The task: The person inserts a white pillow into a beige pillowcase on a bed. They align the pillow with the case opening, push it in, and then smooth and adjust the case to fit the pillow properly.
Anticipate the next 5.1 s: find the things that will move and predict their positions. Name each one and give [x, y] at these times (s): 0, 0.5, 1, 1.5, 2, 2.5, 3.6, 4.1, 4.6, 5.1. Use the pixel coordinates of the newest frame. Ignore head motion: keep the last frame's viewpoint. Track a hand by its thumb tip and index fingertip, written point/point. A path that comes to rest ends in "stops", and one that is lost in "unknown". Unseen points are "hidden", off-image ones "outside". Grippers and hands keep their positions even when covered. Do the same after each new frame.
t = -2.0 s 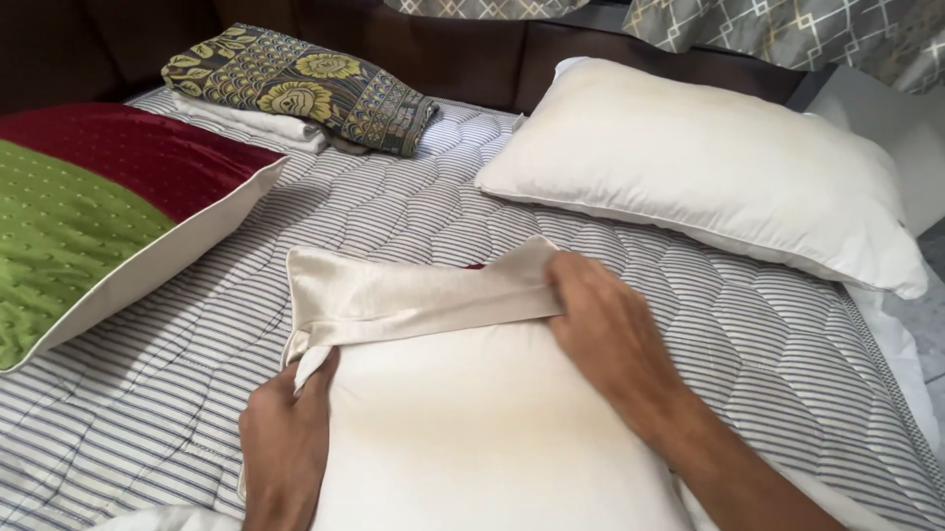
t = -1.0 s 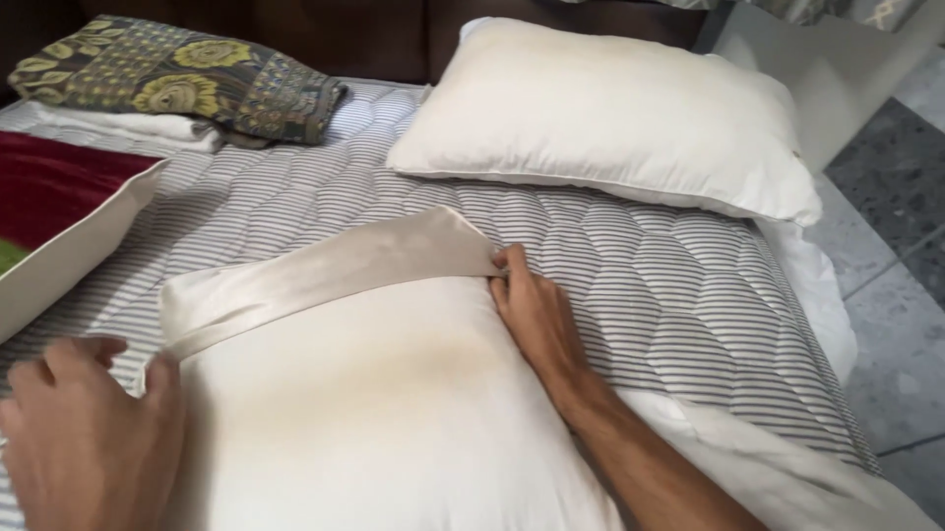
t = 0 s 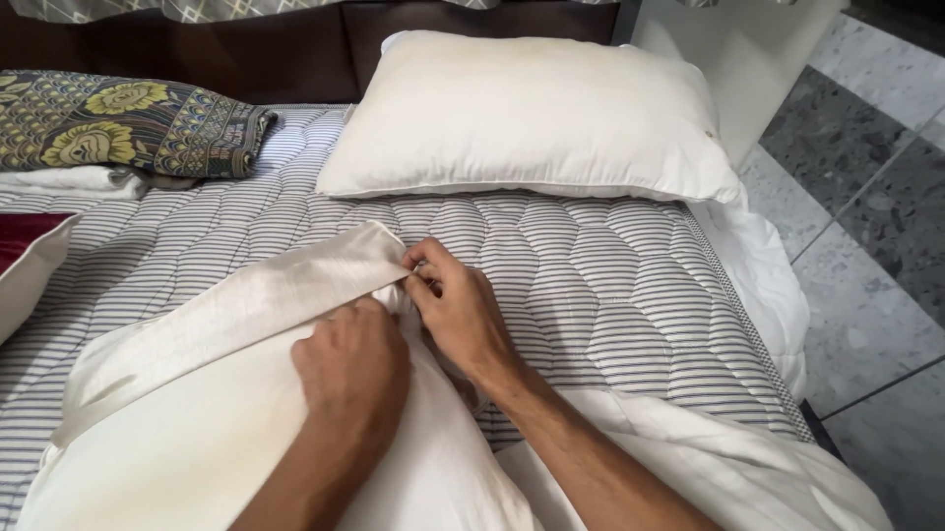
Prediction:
small square white pillow insert: [266, 428] [235, 429] [239, 423] [218, 434] [286, 445] [286, 448] [192, 504] [238, 486] [236, 450] [242, 437]
beige pillowcase with red and green front: [244, 302] [206, 310] [211, 299] [224, 306] [214, 314] [206, 313] [198, 339] [158, 344] [149, 327] [177, 312]
left hand: [386, 325]/[370, 335] [351, 307]/[333, 323] [314, 300]/[313, 307] [342, 322]/[313, 335] [303, 338]/[269, 283] [238, 307]/[253, 275] [11, 479]/outside [2, 458]/outside [10, 450]/outside [34, 433]/outside
right hand: [406, 280]/[405, 271] [380, 302]/[385, 285] [400, 346]/[369, 331] [399, 338]/[398, 307] [385, 332]/[371, 288] [352, 321]/[351, 295] outside/[167, 433] outside outside/[58, 482] outside/[84, 477]

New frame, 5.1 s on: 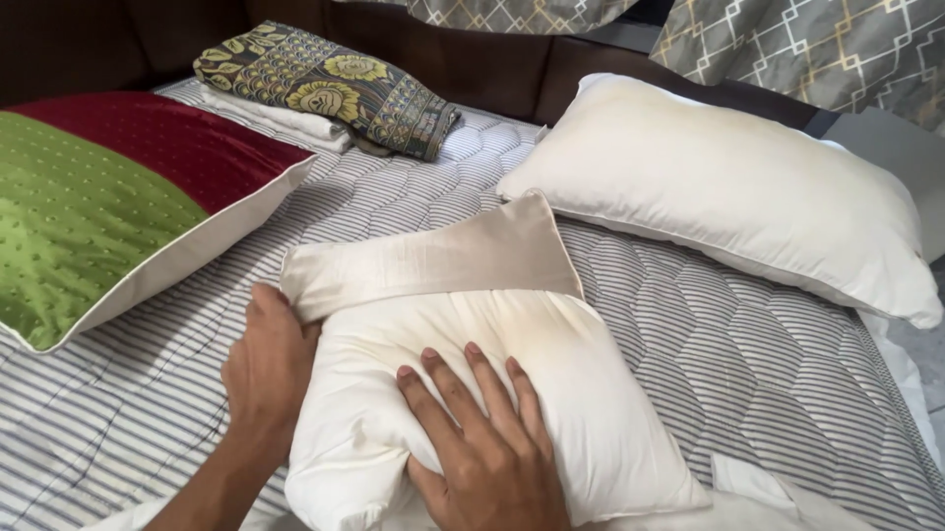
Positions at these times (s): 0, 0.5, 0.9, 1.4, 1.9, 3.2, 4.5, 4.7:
small square white pillow insert: [472, 391] [467, 405] [460, 394] [497, 353] [455, 369] [431, 324] [444, 323] [453, 315]
beige pillowcase with red and green front: [436, 265] [439, 268] [433, 252] [424, 229] [428, 235] [412, 218] [438, 221] [447, 222]
left hand: [318, 326]/[274, 314] [302, 326]/[285, 324] [316, 303]/[314, 291] [360, 319]/[352, 305] [311, 353]/[286, 361] [419, 416]/[405, 358] [531, 460]/[519, 414] [532, 488]/[508, 430]
right hand: [411, 463]/[405, 379] outside/[336, 478] [394, 445]/[370, 372] [434, 393]/[430, 269] [398, 457]/[358, 350] [456, 394]/[415, 296] [425, 365]/[380, 306] [382, 399]/[381, 294]

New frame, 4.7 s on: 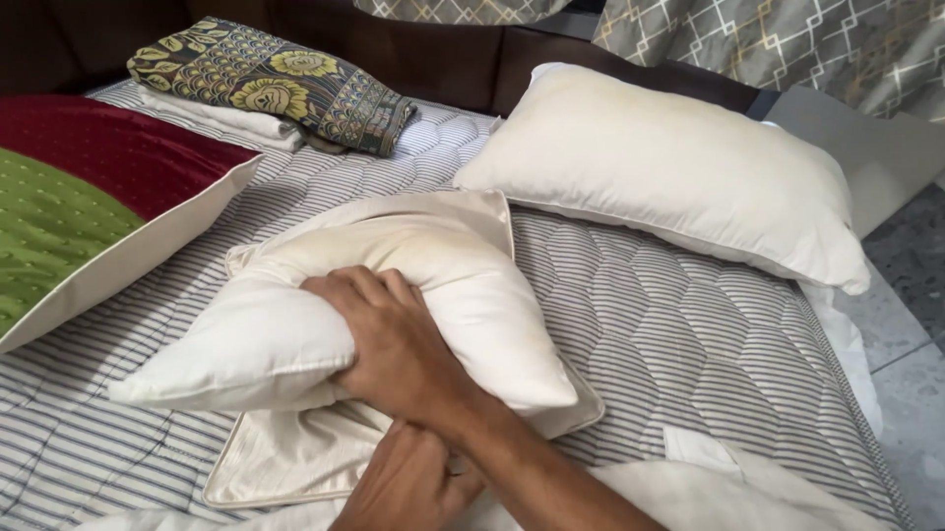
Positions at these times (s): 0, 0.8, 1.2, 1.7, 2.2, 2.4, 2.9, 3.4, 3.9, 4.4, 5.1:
small square white pillow insert: [384, 302] [350, 340] [341, 349] [331, 343] [331, 321] [334, 328] [342, 329] [349, 315] [343, 349] [357, 332] [345, 327]
beige pillowcase with red and green front: [384, 211] [400, 220] [403, 221] [402, 231] [407, 220] [410, 222] [409, 224] [442, 232] [431, 244] [407, 242] [387, 230]
left hand: [477, 469]/[455, 414] [486, 419]/[460, 426] [496, 475]/[473, 449] [481, 462]/[468, 455] [443, 365]/[442, 399] [419, 360]/[420, 404] [431, 404]/[425, 410] [379, 348]/[377, 358] [376, 390]/[369, 400] [399, 450]/[379, 450] [348, 413]/[325, 462]
right hand: [314, 390]/[306, 285] [466, 417]/[432, 297] [462, 361]/[389, 291] [462, 359]/[415, 277] [449, 404]/[450, 306] [442, 417]/[461, 351] [445, 408]/[445, 397] [435, 387]/[510, 434] [408, 413]/[438, 409] [428, 407]/[447, 390] [422, 402]/[448, 379]

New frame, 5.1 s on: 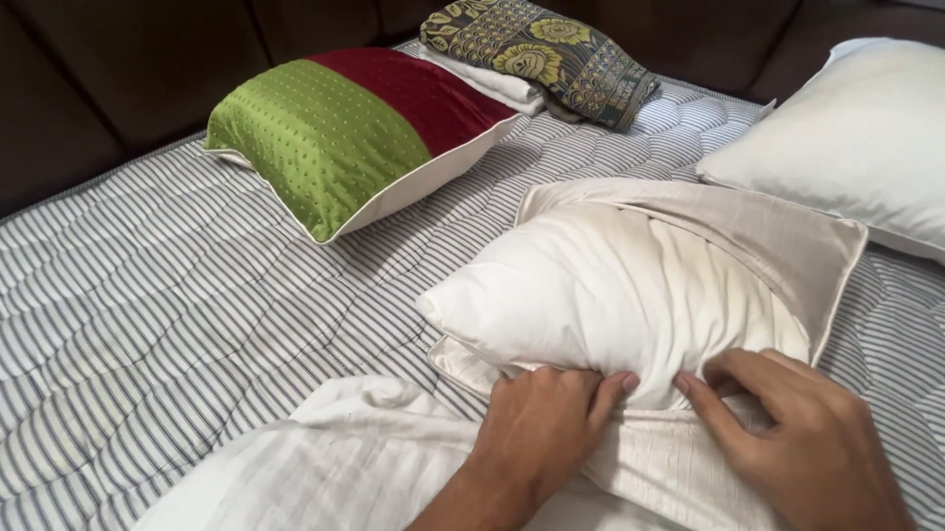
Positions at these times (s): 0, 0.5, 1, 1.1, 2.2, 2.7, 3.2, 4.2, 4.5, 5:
small square white pillow insert: [628, 302] [606, 293] [615, 300] [618, 299] [630, 276] [635, 268] [625, 290] [645, 314] [671, 328] [662, 328]
beige pillowcase with red and green front: [701, 218] [677, 224] [664, 221] [663, 219] [632, 333] [620, 337] [623, 342] [634, 318] [641, 320] [652, 335]
left hand: [632, 383]/[587, 416] [601, 397]/[595, 377] [600, 432]/[577, 427] [592, 430]/[565, 419] [595, 323]/[565, 316] [613, 320]/[582, 300] [588, 305]/[573, 305] [651, 323]/[620, 292] [651, 325]/[632, 275] [624, 322]/[611, 267]
right hand: [688, 397]/[717, 384] [503, 370]/[468, 305] [569, 370]/[539, 356] [586, 371]/[565, 365] [627, 335]/[640, 351] [683, 326]/[708, 315] [663, 306]/[685, 295] [673, 319]/[675, 298] [686, 331]/[696, 302] [693, 318]/[698, 320]

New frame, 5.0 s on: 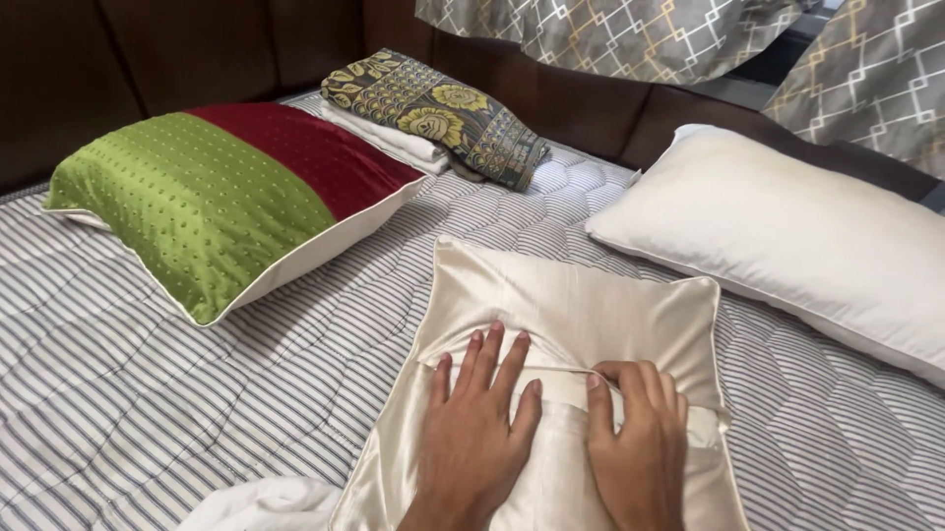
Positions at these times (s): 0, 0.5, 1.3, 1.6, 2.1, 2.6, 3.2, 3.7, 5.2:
small square white pillow insert: [569, 391] [557, 394] [567, 390] [603, 369] [611, 356] [618, 364] [616, 367] [620, 361] [594, 348]
beige pillowcase with red and green front: [561, 398] [546, 402] [566, 397] [584, 389] [598, 365] [603, 374] [608, 380] [610, 385] [592, 357]
left hand: [535, 389]/[519, 334] [531, 394]/[512, 342] [542, 387]/[517, 334] [558, 360]/[527, 310] [557, 355]/[534, 307] [563, 361]/[534, 315] [569, 367]/[540, 322] [566, 362]/[537, 319] [480, 333]/[415, 340]
right hand: [594, 378]/[598, 379] [597, 380]/[600, 391] [607, 396]/[621, 382] [660, 384]/[668, 353] [668, 346]/[671, 325] [683, 363]/[691, 324] [664, 354]/[674, 314] [691, 365]/[677, 340] [722, 351]/[710, 371]

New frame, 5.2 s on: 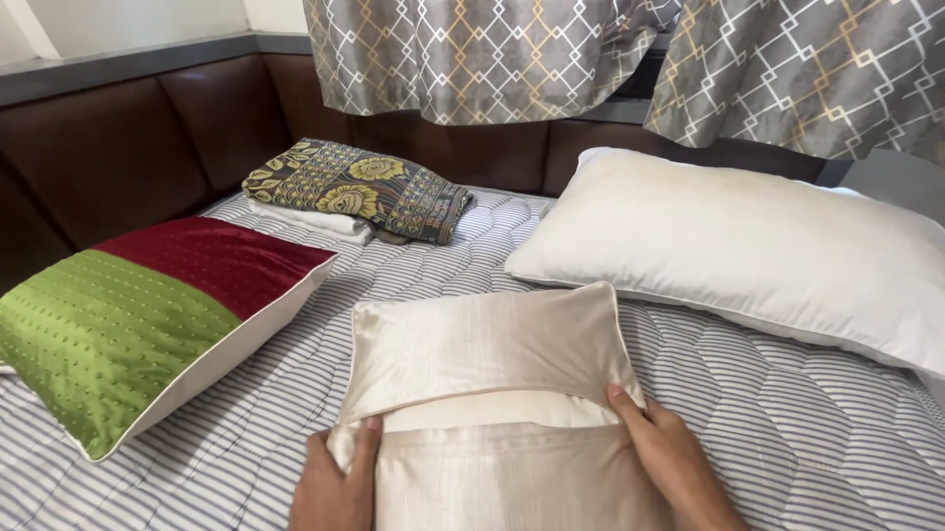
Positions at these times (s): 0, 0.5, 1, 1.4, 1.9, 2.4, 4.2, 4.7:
beige pillowcase with red and green front: [495, 420] [501, 437] [507, 428] [566, 329] [506, 396] [460, 404] outside outside
left hand: [373, 420]/[319, 437] [443, 433]/[410, 386] [435, 422]/[405, 383] [473, 448]/[468, 419] [349, 391]/[391, 388] [365, 427]/[323, 420] unknown
right hand: [615, 389]/[622, 407] [613, 395]/[638, 417] [605, 400]/[633, 419] [569, 246]/[588, 225] [382, 381]/[398, 346] [531, 380]/[569, 363] outside outside

